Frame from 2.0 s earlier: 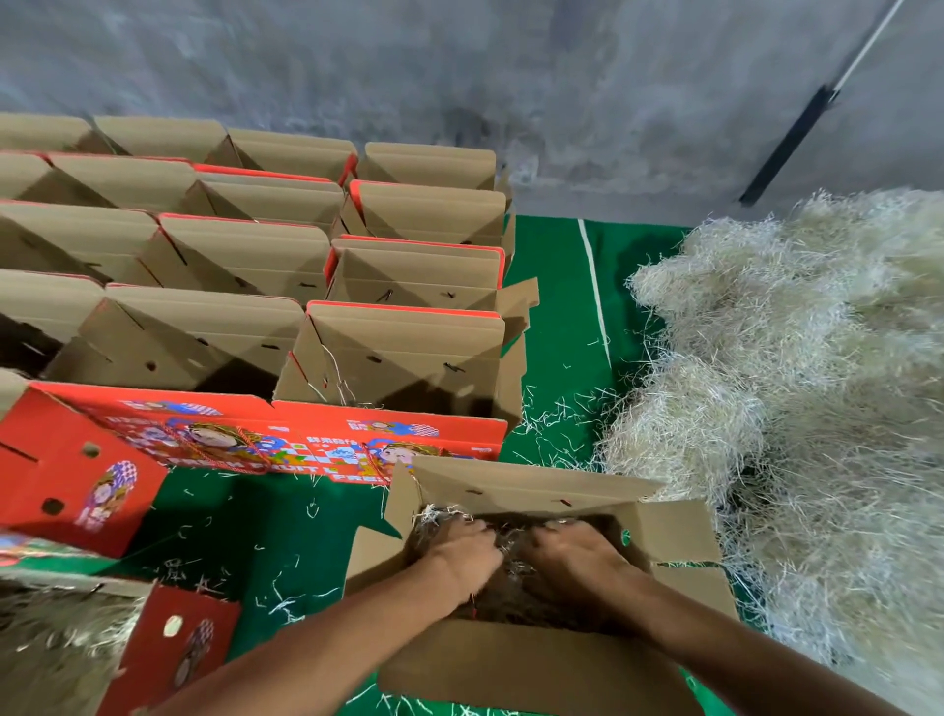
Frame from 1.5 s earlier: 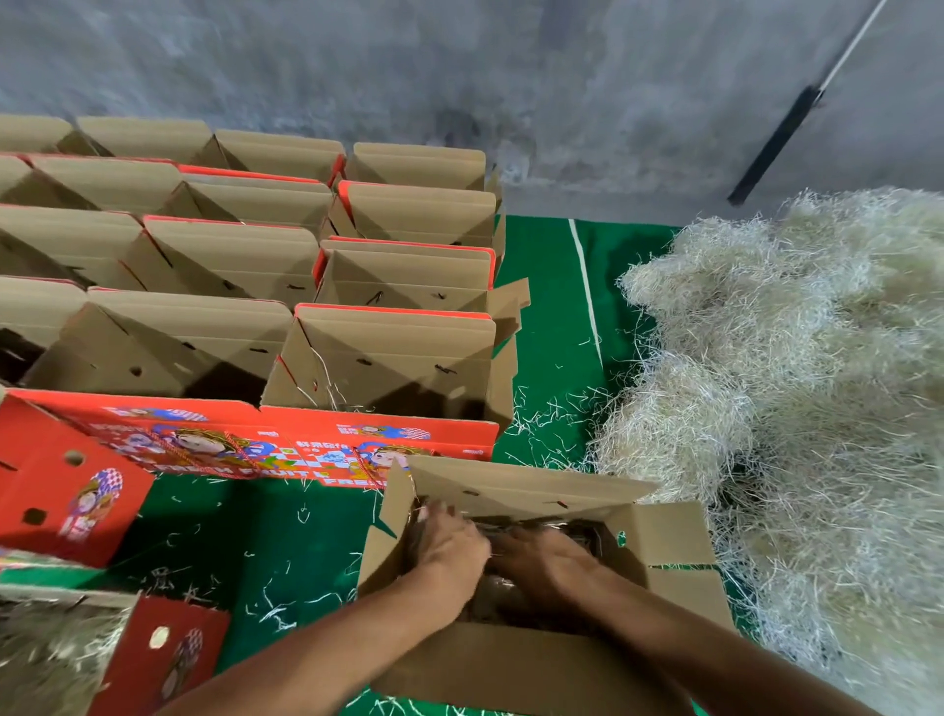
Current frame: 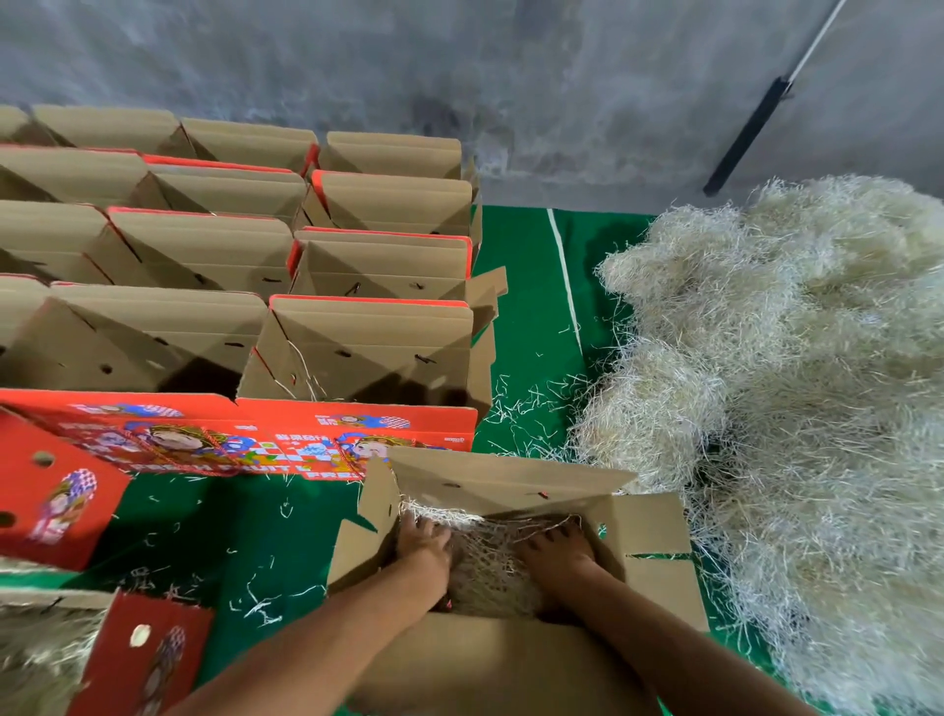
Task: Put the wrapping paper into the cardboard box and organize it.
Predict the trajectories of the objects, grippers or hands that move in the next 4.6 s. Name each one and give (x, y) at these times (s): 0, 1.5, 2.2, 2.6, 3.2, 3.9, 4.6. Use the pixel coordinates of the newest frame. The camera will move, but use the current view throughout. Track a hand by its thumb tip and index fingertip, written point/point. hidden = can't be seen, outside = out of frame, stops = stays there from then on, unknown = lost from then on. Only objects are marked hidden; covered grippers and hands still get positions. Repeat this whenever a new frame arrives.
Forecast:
red printed cardboard fruit box: (509, 576) (488, 548) (352, 578) (242, 581) (21, 577) outside outside
clump of shredded paper: (490, 561) outside stops
red printed cardboard fruit box: (47, 490) (47, 490) (47, 490) (47, 490) (47, 490) (47, 490) outside
left hand: (429, 584)/(443, 548) (637, 640)/(584, 637) outside outside outside outside outside
right hand: (537, 604)/(518, 539) (660, 514)/(613, 514) (472, 606)/(466, 610) (293, 660)/(283, 659) outside outside outside

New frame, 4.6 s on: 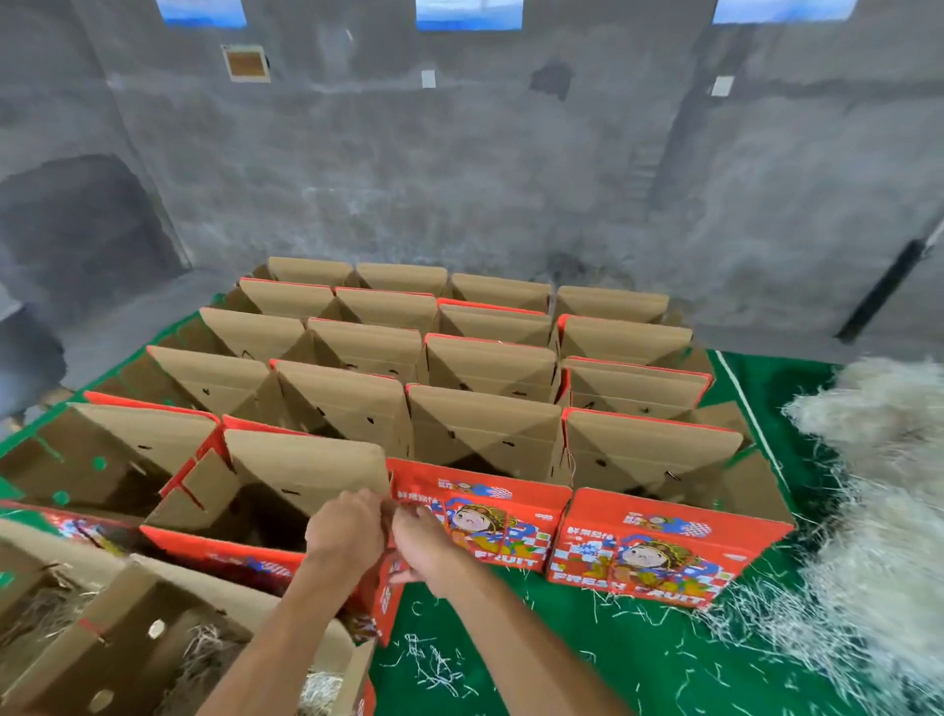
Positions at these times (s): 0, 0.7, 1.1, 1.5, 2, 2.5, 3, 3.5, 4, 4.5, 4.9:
red printed cardboard fruit box: (277, 524) (282, 565) (334, 586) (524, 653) outside outside (892, 713) outside stops
clump of shredded paper: (878, 568) (878, 568) (878, 568) (878, 568) (878, 568) (878, 568) (878, 568) (872, 551) (841, 540) (791, 444) (786, 452)
left hand: (370, 511)/(369, 504) (336, 598)/(337, 577) (427, 574)/(426, 569) (664, 649)/(655, 622) outside outside outside outside (901, 524)/(858, 538) (845, 476)/(831, 462) (861, 467)/(887, 462)
right hand: (387, 501)/(392, 509) (410, 584)/(398, 560) (426, 505)/(422, 516) (658, 593)/(654, 607) outside outside outside outside outside/(929, 569) (937, 470)/(913, 449) (884, 486)/(876, 477)

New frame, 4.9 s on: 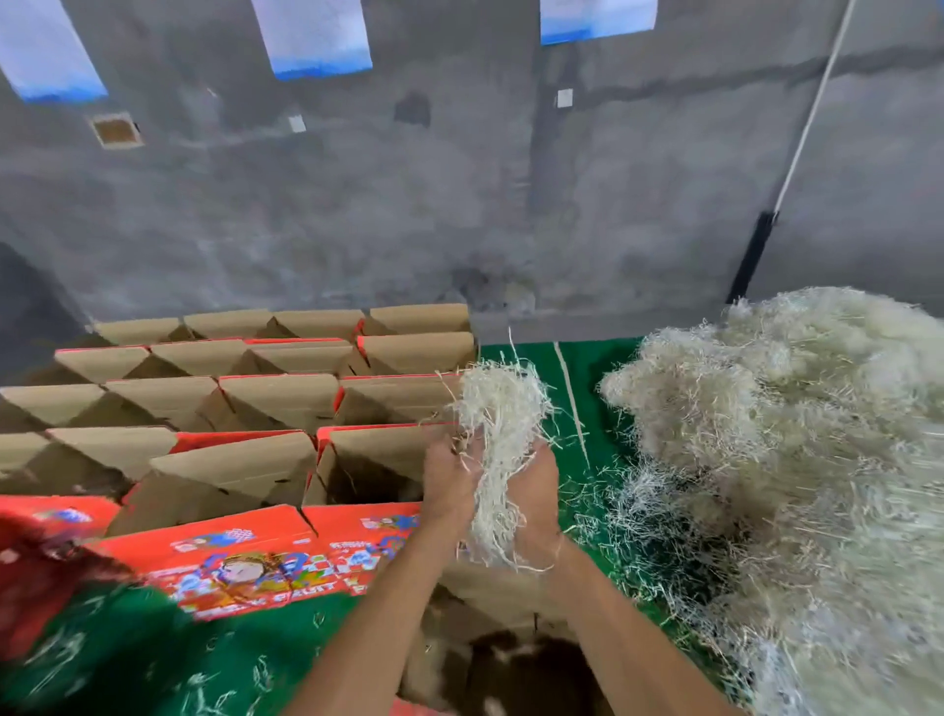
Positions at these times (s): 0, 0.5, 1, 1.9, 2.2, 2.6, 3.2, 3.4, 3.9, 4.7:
clump of shredded paper: (499, 435) (470, 520) (482, 548) (495, 532) (479, 522) (492, 527) (508, 504) (501, 510) (462, 527) (490, 572)
left hand: (476, 442)/(483, 435) (414, 564)/(422, 566) (404, 577)/(414, 575) (430, 547)/(440, 553) (362, 471)/(362, 521) (417, 479)/(421, 528) (475, 488)/(452, 478) (444, 463)/(447, 459) (413, 457)/(418, 482) (378, 504)/(390, 551)
right hand: (500, 456)/(488, 450) (473, 482)/(447, 496) (482, 538)/(489, 552) (520, 506)/(520, 508) (590, 470)/(575, 491) (555, 477)/(547, 496) (519, 491)/(486, 523) (543, 480)/(585, 453) (495, 449)/(510, 509) (602, 509)/(579, 546)

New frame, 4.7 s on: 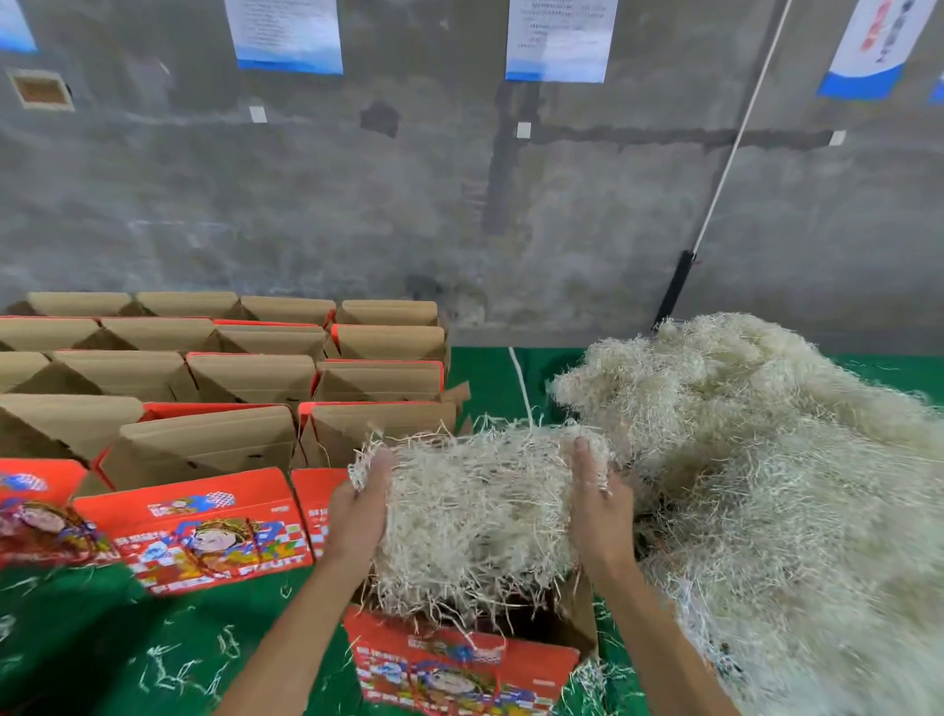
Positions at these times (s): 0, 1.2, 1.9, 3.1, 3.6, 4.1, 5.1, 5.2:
clump of shredded paper: (475, 517) (467, 597) (433, 592) (439, 644) (448, 670) (445, 667) (431, 671) (432, 677)
left hand: (389, 449)/(390, 497) (442, 676)/(415, 628) (392, 634)/(385, 580) (419, 655)/(432, 636) unknown
right hand: (580, 444)/(557, 481) (513, 583)/(517, 571) (459, 595)/(467, 589) (474, 651)/(469, 648) outside/(451, 647) outside/(508, 706) (460, 690)/(460, 683) (463, 669)/(449, 658)

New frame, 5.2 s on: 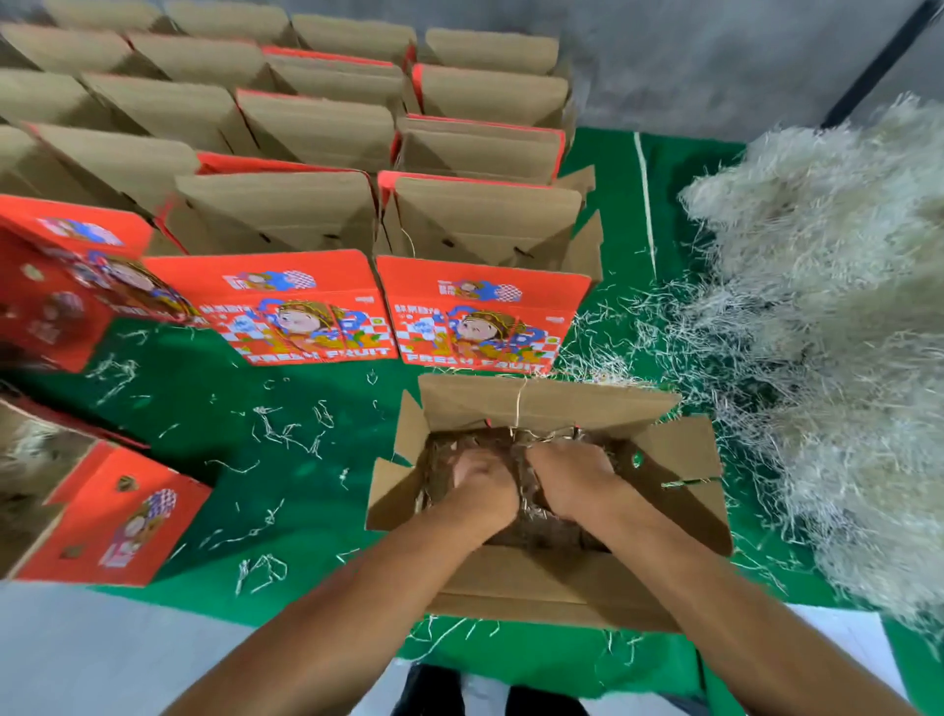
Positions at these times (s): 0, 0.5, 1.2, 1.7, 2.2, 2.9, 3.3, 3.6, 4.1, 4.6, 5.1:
red printed cardboard fruit box: (543, 502) (543, 502) (543, 502) (543, 502) (543, 502) (543, 502) (543, 502) (543, 502) (583, 527) (380, 558) (195, 560)
clump of shredded paper: (524, 484) (520, 484) (543, 488) (525, 487) (521, 492) (519, 503) (531, 491) (582, 472) stops
left hand: (483, 490)/(476, 468) (472, 493)/(472, 480) (525, 481)/(521, 465) (471, 498)/(475, 480) (467, 499)/(479, 469) (470, 521)/(461, 523) (501, 497)/(495, 485) (597, 432)/(587, 402) (720, 565)/(641, 536) (375, 607)/(410, 583) (134, 599)/(148, 588)
right hand: (556, 484)/(540, 470) (560, 490)/(556, 477) (564, 480)/(561, 467) (564, 497)/(563, 493) (564, 490)/(556, 476) (526, 456)/(524, 468) (549, 457)/(553, 476) (634, 400)/(629, 398) (660, 447)/(668, 399) (475, 470)/(471, 466) (292, 507)/(284, 475)

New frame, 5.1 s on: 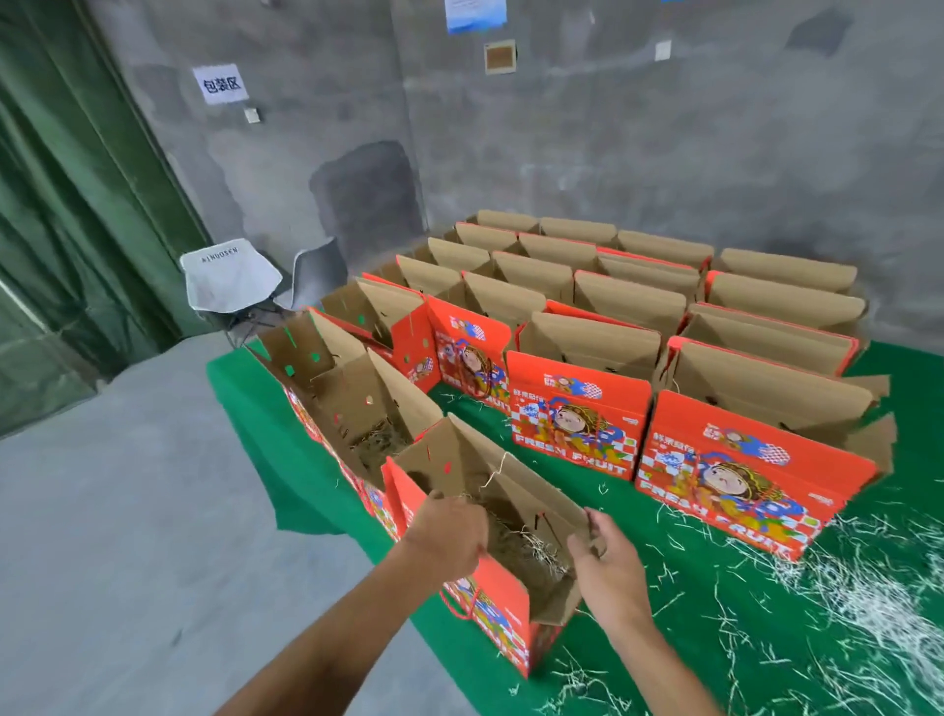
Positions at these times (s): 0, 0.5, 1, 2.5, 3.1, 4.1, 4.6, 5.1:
red printed cardboard fruit box: (490, 543) (421, 472) (380, 440) (383, 397) (383, 397) hidden hidden hidden
red printed cardboard fruit box: (376, 332) (376, 332) (376, 332) (381, 333) (357, 285) (768, 454) (887, 626) (904, 642)
left hand: (467, 541)/(469, 542) (398, 468)/(395, 465) (359, 421)/(356, 424) (356, 307)/(355, 286) (317, 229)/(326, 227) (670, 300)/(691, 309) (779, 482)/(808, 501) (862, 526)/(855, 510)
right hand: (569, 537)/(569, 512) (474, 471)/(482, 447) (428, 430)/(431, 409) (415, 323)/(414, 330) (398, 273)/(400, 285) outside outside outside

